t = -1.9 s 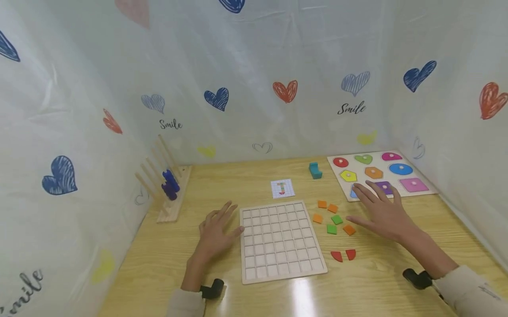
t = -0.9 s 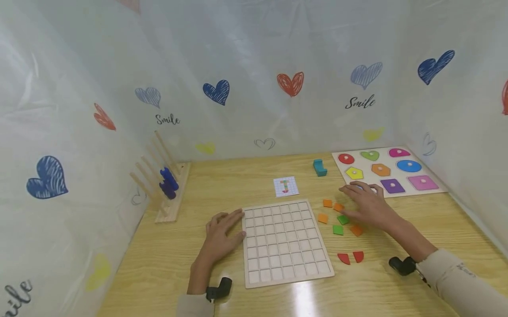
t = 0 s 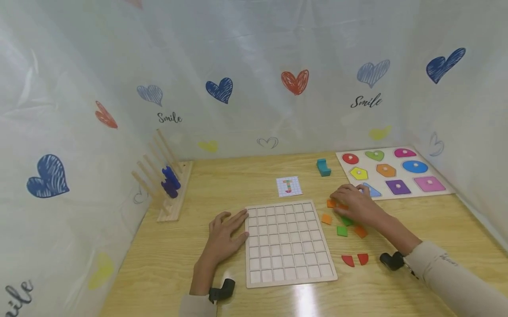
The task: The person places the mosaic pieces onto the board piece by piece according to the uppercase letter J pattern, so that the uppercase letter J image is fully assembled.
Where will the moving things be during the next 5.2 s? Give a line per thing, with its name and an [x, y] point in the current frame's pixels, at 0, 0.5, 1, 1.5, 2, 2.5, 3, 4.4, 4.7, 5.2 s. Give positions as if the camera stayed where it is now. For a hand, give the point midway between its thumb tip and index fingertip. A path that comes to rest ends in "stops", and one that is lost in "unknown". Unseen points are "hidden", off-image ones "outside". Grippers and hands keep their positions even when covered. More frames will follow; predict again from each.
orange square mosaic tile: [331, 203] [330, 203] [329, 202] [324, 201] [317, 203] [309, 205] [300, 208] [278, 216] [274, 217] [270, 219]
right hand: [331, 206] [329, 206] [329, 205] [324, 206] [317, 207] [308, 210] [299, 213] [275, 220] [271, 222] [267, 222]

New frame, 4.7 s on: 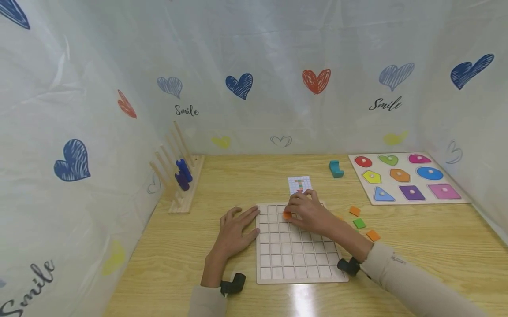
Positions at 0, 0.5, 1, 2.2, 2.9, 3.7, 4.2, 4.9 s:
right hand: [284, 220] [280, 220] [280, 221] [308, 218] [327, 218] [337, 221] stops

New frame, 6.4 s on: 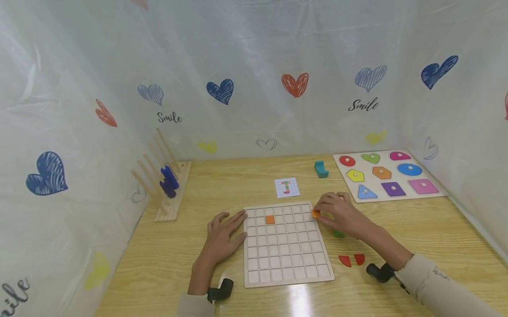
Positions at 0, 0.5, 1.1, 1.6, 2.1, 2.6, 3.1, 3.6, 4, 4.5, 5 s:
orange square mosaic tile: [316, 214] [310, 214] [305, 215] [298, 215] [294, 217] [289, 217] stops
right hand: [315, 219] [310, 218] [303, 219] [297, 220] [292, 221] [289, 220] [288, 221] [288, 221] [294, 218] [311, 221] [323, 223]

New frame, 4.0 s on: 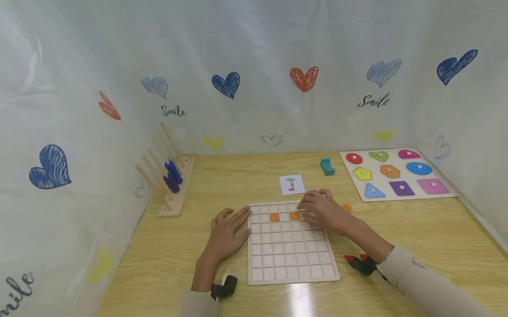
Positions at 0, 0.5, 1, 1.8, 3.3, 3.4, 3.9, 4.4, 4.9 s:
green square mosaic tile: hidden hidden hidden [345, 231] [343, 226] [340, 224] [330, 220] [321, 216] [313, 215]
right hand: [299, 216] [316, 219] [329, 222] [340, 230] [341, 229] [339, 227] [328, 224] [320, 220] [312, 218]

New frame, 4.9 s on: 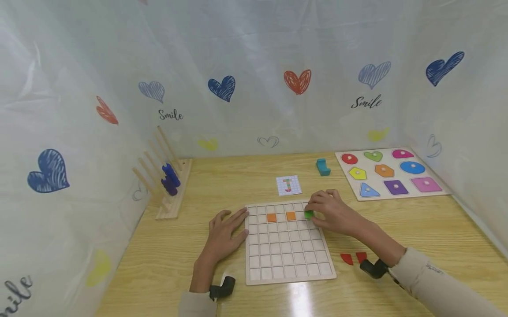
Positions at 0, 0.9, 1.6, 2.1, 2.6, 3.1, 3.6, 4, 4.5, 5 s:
green square mosaic tile: [309, 215] [300, 214] [292, 214] [288, 215] [283, 216] stops
right hand: [307, 218] [298, 218] [291, 218] [285, 219] [281, 219] [278, 220] [284, 220] [298, 217] [314, 214] [327, 213]

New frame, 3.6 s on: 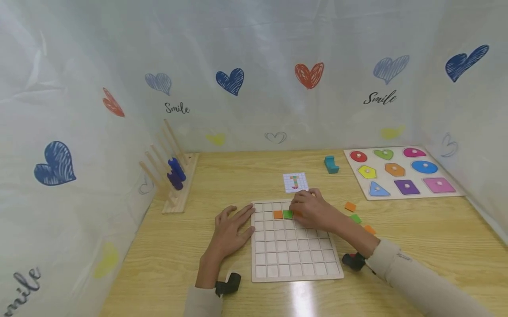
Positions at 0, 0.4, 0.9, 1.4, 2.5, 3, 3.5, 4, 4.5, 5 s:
orange square mosaic tile: [350, 207] [350, 207] hidden hidden [351, 206] [350, 207] [347, 209] [341, 211] [335, 214] [329, 215]
right hand: [291, 218] [306, 216] [322, 213] [335, 212] [349, 209] [349, 210] [344, 213] [338, 216] [331, 218] [327, 220]

